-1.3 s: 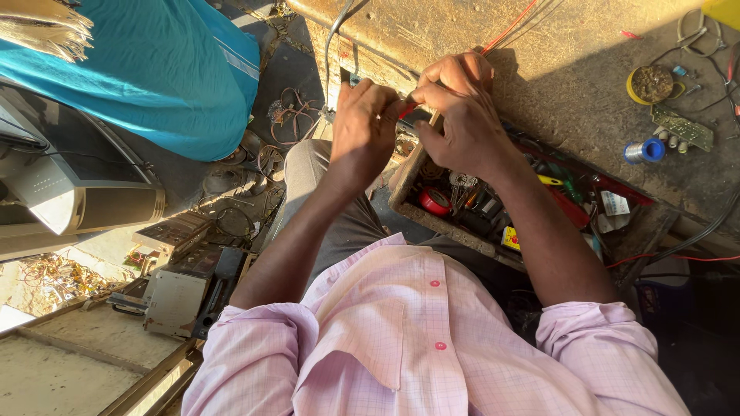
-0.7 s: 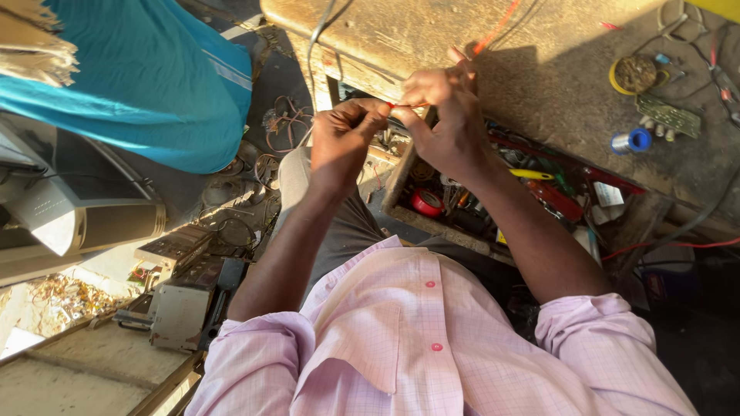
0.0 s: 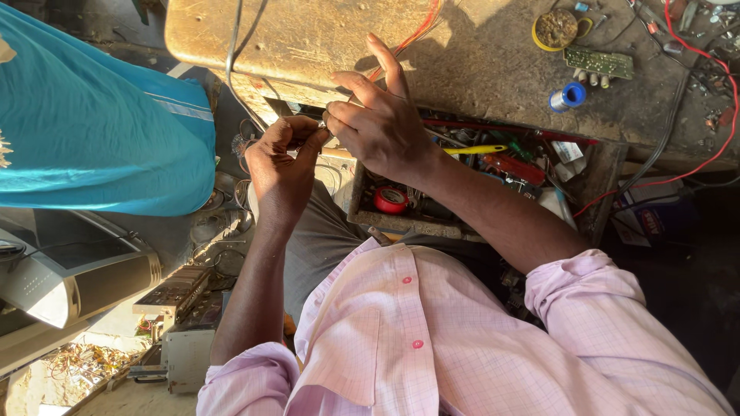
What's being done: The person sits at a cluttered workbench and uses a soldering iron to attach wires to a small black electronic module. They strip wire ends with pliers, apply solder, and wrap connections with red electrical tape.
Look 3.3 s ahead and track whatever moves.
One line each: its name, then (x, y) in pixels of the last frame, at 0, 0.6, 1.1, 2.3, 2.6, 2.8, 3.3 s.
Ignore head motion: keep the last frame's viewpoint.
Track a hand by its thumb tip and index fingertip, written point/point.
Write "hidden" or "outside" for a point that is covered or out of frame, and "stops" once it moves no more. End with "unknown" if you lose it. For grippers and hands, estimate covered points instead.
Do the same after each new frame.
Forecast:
thin red wires: (399, 50) (342, 110) (338, 105) stops
red electrical tape roll: (390, 200) (390, 200) (383, 202) (398, 170) (404, 172) (394, 173) (385, 169)
left hand: (324, 133)/(317, 126) (332, 136)/(333, 120) (327, 145)/(316, 115) (388, 166)/(389, 156) (398, 175)/(397, 147) (390, 166)/(389, 147) (377, 164)/(375, 141)
right hand: (333, 116)/(335, 121) (438, 150)/(438, 138) (403, 211)/(393, 199) (412, 184)/(422, 147) (420, 170)/(420, 152) (408, 180)/(414, 158) (401, 180)/(404, 180)

